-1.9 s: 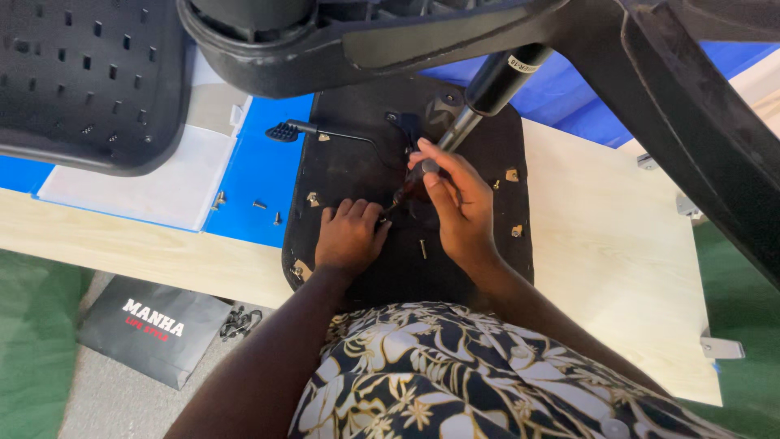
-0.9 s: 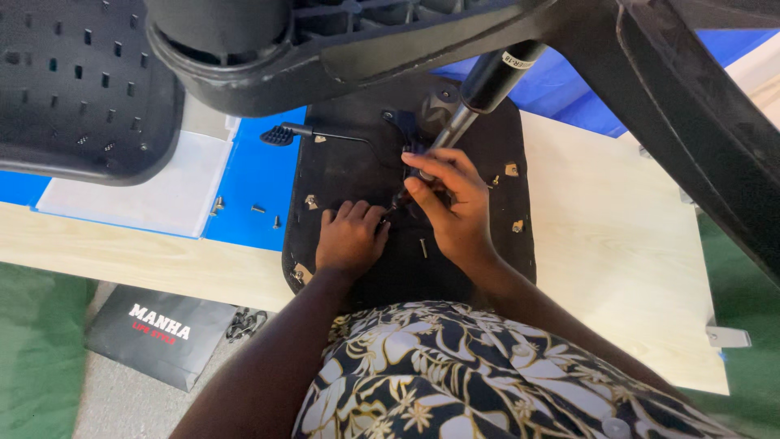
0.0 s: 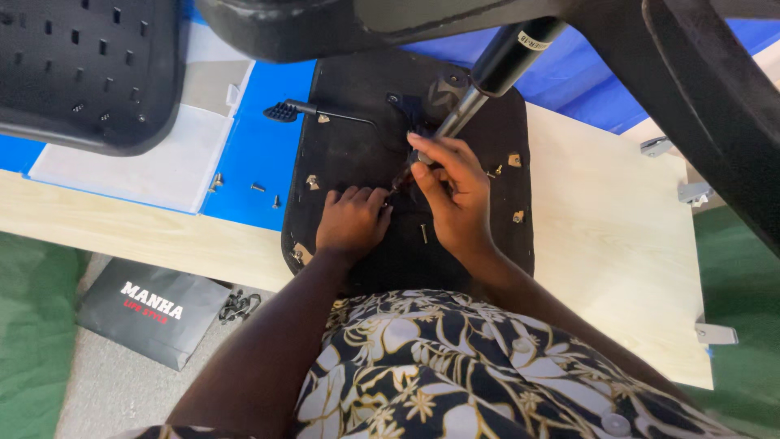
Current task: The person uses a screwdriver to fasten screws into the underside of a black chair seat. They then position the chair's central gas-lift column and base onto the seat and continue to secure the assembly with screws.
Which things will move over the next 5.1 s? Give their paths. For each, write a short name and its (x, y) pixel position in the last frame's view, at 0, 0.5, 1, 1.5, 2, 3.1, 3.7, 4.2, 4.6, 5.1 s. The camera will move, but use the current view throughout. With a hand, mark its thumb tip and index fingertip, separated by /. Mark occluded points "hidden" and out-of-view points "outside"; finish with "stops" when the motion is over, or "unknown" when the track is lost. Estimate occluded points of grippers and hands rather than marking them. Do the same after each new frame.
left hand: (389, 209)/(382, 198) (387, 214)/(383, 195) (332, 165)/(334, 154) (381, 214)/(372, 195) (379, 213)/(373, 199) stops
right hand: (414, 165)/(412, 135) (418, 169)/(419, 143) (435, 160)/(433, 132) (430, 159)/(432, 129) (423, 160)/(422, 136) (435, 155)/(423, 126) (436, 160)/(433, 127) (430, 157)/(422, 126) stops

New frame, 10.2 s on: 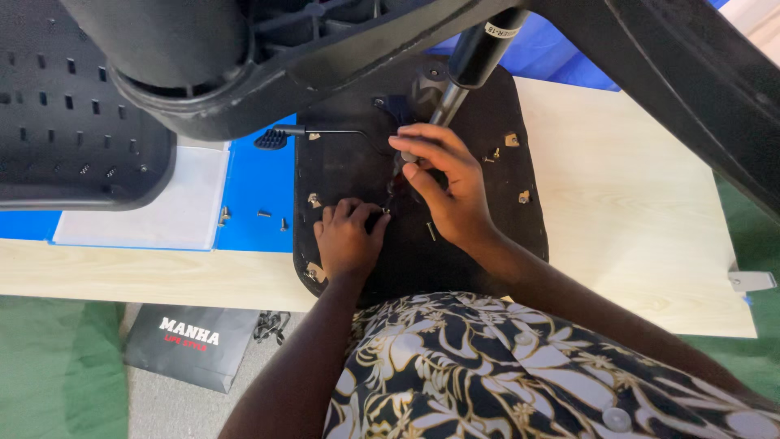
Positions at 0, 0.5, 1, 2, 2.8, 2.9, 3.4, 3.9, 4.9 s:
right hand: (408, 169)/(397, 143) (411, 166)/(398, 143) (413, 168)/(402, 145) (430, 165)/(416, 142) (420, 167)/(402, 151) (414, 166)/(399, 147) (421, 165)/(411, 143) (409, 171)/(401, 149) (401, 172)/(388, 152)

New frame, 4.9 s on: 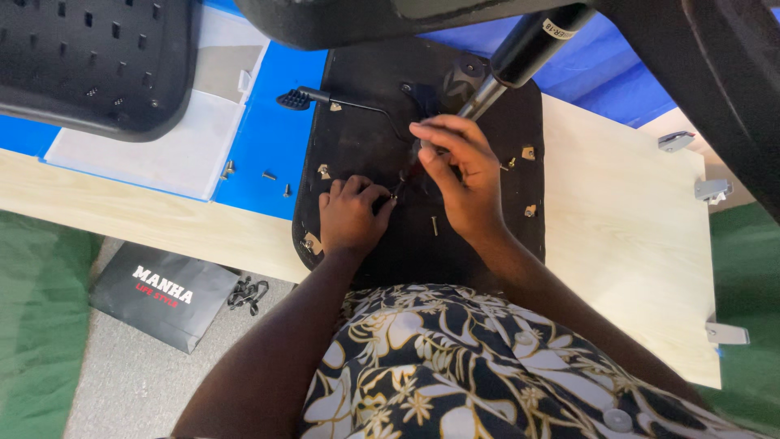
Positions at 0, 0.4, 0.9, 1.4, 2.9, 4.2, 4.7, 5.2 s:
right hand: (423, 152)/(415, 129) (424, 152)/(416, 130) (432, 159)/(419, 133) (435, 156)/(423, 131) (425, 156)/(421, 132) (424, 157)/(422, 133) (430, 158)/(420, 135) (425, 154)/(430, 136)

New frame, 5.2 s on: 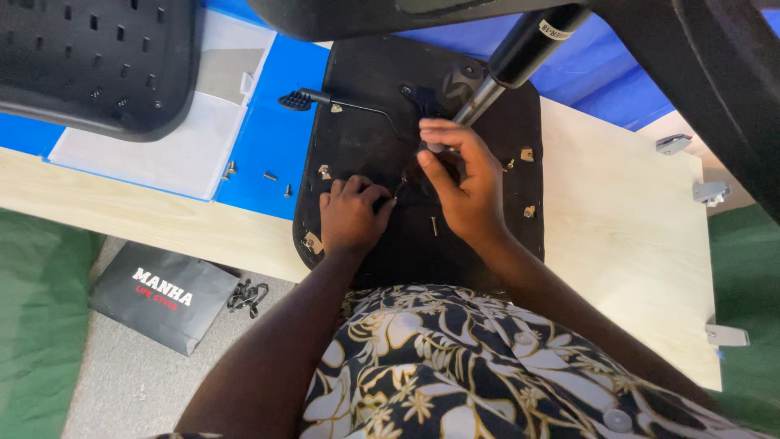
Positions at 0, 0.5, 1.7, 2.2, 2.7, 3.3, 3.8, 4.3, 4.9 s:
red-handled screwdriver: (414, 168) (417, 173) (434, 166) (457, 167) (490, 182) (516, 252) (497, 264) (506, 268) (516, 232)
metal screw: (232, 167) (232, 167) (232, 167) (229, 175) (363, 187) (467, 205) (476, 200) (477, 195) (482, 201)
left hand: (391, 203)/(385, 197) (390, 203)/(383, 196) (288, 166)/(279, 159) (225, 185)/(216, 189) (361, 194)/(351, 195) (456, 201)/(457, 202) (463, 205)/(465, 200) (463, 203)/(469, 191) (473, 205)/(472, 201)
right hand: (422, 154)/(426, 136) (424, 164)/(431, 139) (439, 167)/(454, 129) (465, 167)/(488, 131) (504, 162)/(530, 122) (490, 212)/(497, 209) (479, 212)/(478, 215) (482, 205)/(485, 205) (474, 210)/(482, 212)

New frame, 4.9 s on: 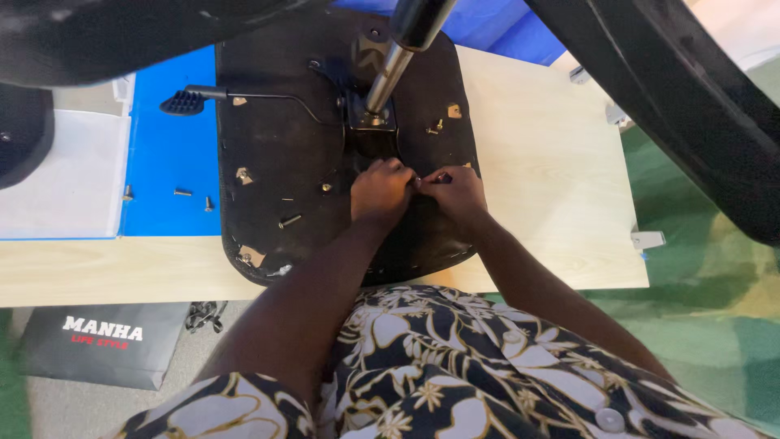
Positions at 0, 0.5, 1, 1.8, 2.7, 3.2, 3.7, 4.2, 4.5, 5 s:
red-handled screwdriver: (461, 202) (461, 162) (464, 160) (459, 159) (447, 154) stops
left hand: (415, 183)/(413, 180) (410, 195)/(403, 190) (414, 199)/(407, 192) (413, 194)/(408, 190) (413, 190)/(405, 186) (411, 192)/(403, 189) stops
right hand: (418, 188)/(426, 188) (480, 138)/(479, 124) (479, 139)/(482, 119) (486, 144)/(485, 110) (458, 138)/(466, 109) (469, 132)/(469, 108) (474, 131)/(468, 111) (472, 134)/(463, 107) (454, 134)/(460, 108) (460, 134)/(462, 109)

